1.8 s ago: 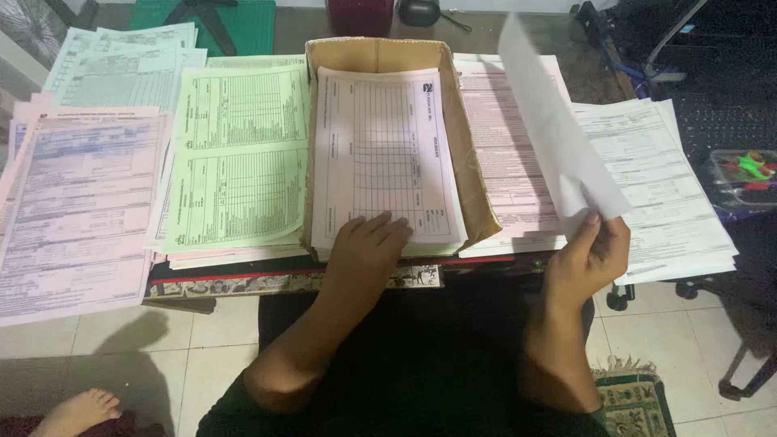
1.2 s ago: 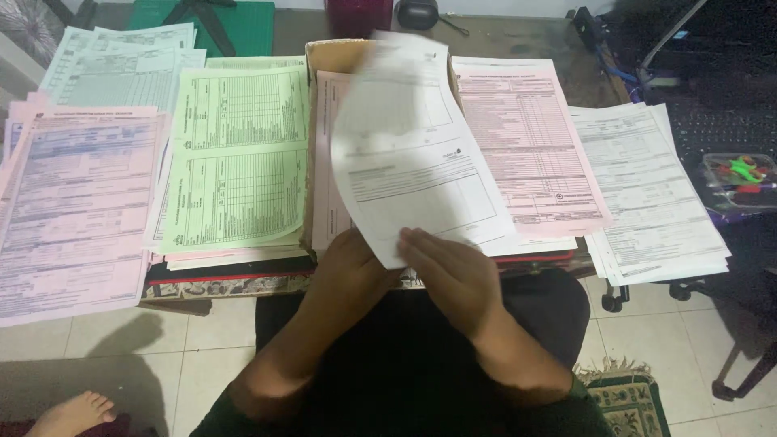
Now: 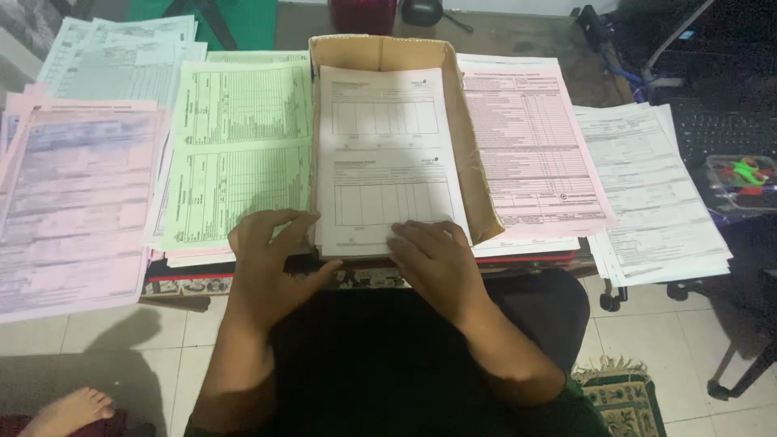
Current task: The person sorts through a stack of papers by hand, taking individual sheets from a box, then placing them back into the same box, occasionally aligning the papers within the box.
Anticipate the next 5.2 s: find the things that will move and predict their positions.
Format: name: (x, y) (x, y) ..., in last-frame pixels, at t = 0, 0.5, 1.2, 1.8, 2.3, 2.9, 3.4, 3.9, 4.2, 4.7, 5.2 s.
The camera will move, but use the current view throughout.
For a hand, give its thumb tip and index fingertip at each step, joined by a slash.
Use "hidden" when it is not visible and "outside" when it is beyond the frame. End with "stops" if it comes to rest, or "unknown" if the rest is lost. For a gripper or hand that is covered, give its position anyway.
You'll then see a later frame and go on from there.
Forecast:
green printed form: (242, 148) (242, 148) (242, 148) (242, 148) (242, 148) (239, 156) (238, 145) (373, 158) (391, 159) (326, 226) (326, 226)
pink checklist form: (529, 146) (529, 146) (529, 146) (529, 146) (529, 146) (534, 149) (536, 150) (557, 140) (521, 124) (402, 152) (390, 171)
left hand: (336, 257)/(316, 214) (317, 242)/(310, 218) (346, 255)/(320, 216) (344, 254)/(319, 215) (275, 252)/(271, 233) (258, 233)/(259, 230) (210, 220)/(201, 209) (410, 257)/(423, 237) (417, 257)/(430, 234) (407, 313)/(414, 295) (344, 264)/(318, 219)
right hand: (391, 251)/(389, 245) (481, 231)/(478, 240) (448, 245)/(466, 213) (441, 251)/(467, 213) (501, 240)/(504, 211) (543, 219)/(538, 211) (557, 214)/(550, 205) (602, 235)/(598, 215) (537, 253)/(526, 235) (395, 252)/(374, 230) (384, 284)/(374, 258)

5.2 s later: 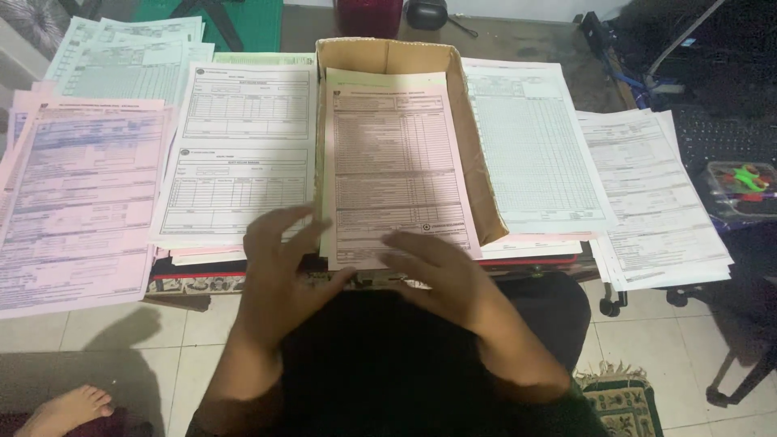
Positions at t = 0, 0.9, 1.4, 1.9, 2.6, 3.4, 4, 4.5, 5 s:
pink checklist form: (398, 174) (394, 160) stops
pale blue grid form: (533, 146) (533, 146) (533, 146) (533, 146) (537, 151) (534, 154) (540, 152) (496, 145) (394, 164)
left hand: (352, 265)/(327, 220) (340, 256)/(326, 219) (338, 248)/(324, 219) (275, 260)/(270, 222) (262, 240)/(266, 237) (236, 229)/(192, 201) (249, 226)/(252, 216) (262, 228)/(261, 216) (258, 228)/(261, 217)
right hand: (390, 285)/(381, 259) (446, 251)/(463, 206) (446, 249)/(469, 206) (514, 242)/(514, 209) (531, 231)/(528, 219) (559, 217)/(555, 207) (573, 215)/(569, 207) (497, 233)/(481, 224) (396, 247)/(373, 231)

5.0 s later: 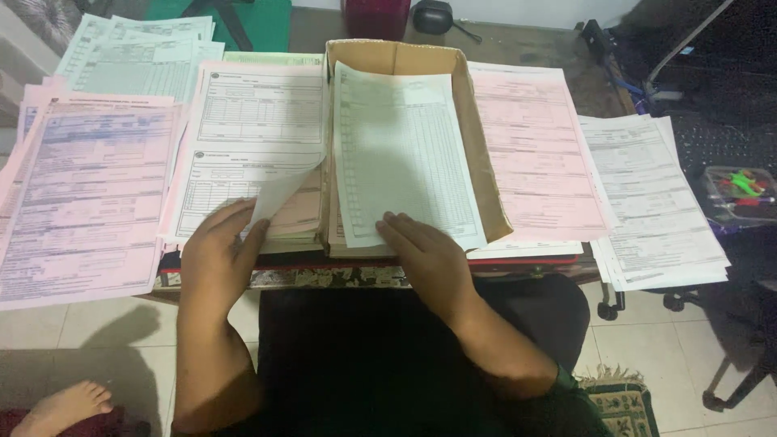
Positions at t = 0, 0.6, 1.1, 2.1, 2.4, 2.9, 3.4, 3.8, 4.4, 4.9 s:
white form with round logos: (255, 148) (258, 147) (255, 149) (255, 150) (256, 149) (255, 152) (294, 116) (404, 157) stops
pink form with dense text rows: (534, 152) (534, 152) (534, 152) (547, 148) (477, 165) (403, 156) (405, 156) hidden hidden hidden
left hand: (265, 221)/(268, 210) (269, 220)/(270, 210) (268, 220)/(270, 209) (266, 219)/(268, 211) (268, 219)/(270, 210) (249, 207)/(257, 202) (343, 239)/(340, 220) (424, 247)/(433, 231) (410, 257)/(416, 226) (404, 282)/(402, 267)
right hand: (400, 242)/(378, 226) (388, 255)/(382, 237) (518, 238)/(517, 218) (566, 214)/(558, 211) (450, 242)/(440, 240) (402, 246)/(382, 236) (383, 260)/(378, 245) (505, 276)/(495, 265) (514, 238)/(519, 214) (527, 234)/(521, 220)

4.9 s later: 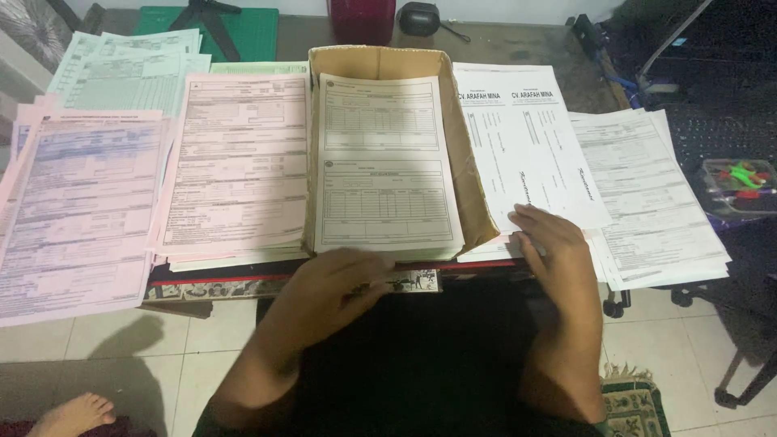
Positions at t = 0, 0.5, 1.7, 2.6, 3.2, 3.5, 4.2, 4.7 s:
white CV. Arafah Mina sheet: (528, 146) (528, 146) (532, 151) (533, 151) (532, 148) (538, 154) (437, 155) (398, 181)
pink form with dense text rows: (239, 160) (239, 160) (241, 159) (246, 143) (383, 155) (388, 164) (373, 89) (373, 89)
left hand: (390, 286)/(388, 271) (270, 261)/(277, 237) (264, 241)/(266, 233) (273, 219)/(276, 214) (415, 253)/(425, 239) (412, 266)/(423, 243) (398, 253)/(398, 230) (369, 283)/(357, 282)
right hand: (517, 233)/(511, 219) (519, 232)/(510, 217) (530, 229)/(529, 222) (536, 223)/(543, 216) (567, 217)/(569, 215) (570, 223)/(570, 219) (453, 263)/(442, 264) (383, 274)/(371, 266)

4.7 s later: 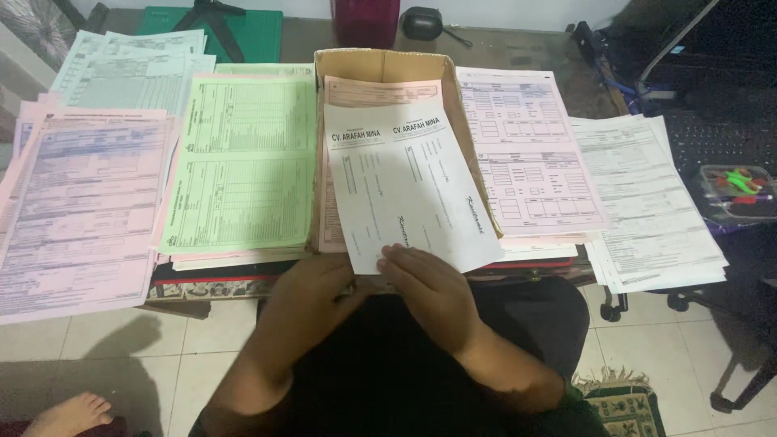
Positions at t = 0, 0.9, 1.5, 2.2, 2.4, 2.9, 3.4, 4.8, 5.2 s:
white CV. Arafah Mina sheet: (404, 182) (393, 186) (388, 166) stops
left hand: (373, 283)/(361, 282) (352, 285)/(336, 231) (340, 260)/(331, 220) (339, 256)/(329, 224) (340, 261)/(328, 223) (273, 256)/(274, 237) (264, 248)/(272, 237) (260, 239)/(255, 230) (259, 239)/(257, 230)
right hand: (388, 274)/(376, 266) (453, 261)/(462, 229) (455, 256)/(462, 228) (453, 250)/(460, 231) (464, 254)/(475, 230) (516, 250)/(513, 228) (531, 241)/(522, 228) (550, 225)/(553, 223) (548, 227)/(547, 220)

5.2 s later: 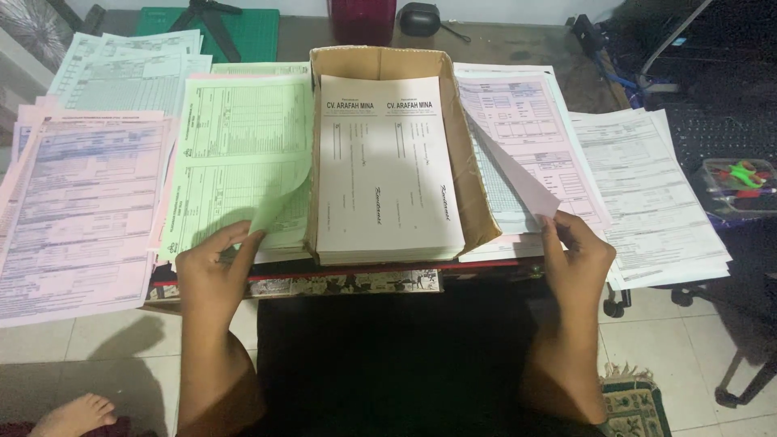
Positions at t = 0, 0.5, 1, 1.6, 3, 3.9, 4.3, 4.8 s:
green printed form: (242, 163) (242, 165) (241, 159) (236, 161) (355, 158) (324, 238) (324, 238) hidden
pale pink form with small boxes: (532, 149) (527, 154) (531, 151) (472, 147) (526, 127) (393, 162) (389, 172) (387, 161)
left hand: (257, 237)/(255, 229) (270, 240)/(270, 223) (270, 241)/(270, 224) (266, 236)/(265, 220) (387, 239)/(400, 220) (400, 308)/(405, 290) (321, 274)/(313, 262) (285, 245)/(280, 224)
right hand: (547, 222)/(546, 215) (539, 218)/(537, 214) (544, 218)/(541, 209) (495, 222)/(470, 201) (571, 230)/(578, 208) (387, 252)/(365, 227) (380, 273)/(364, 239) (396, 259)/(391, 248)

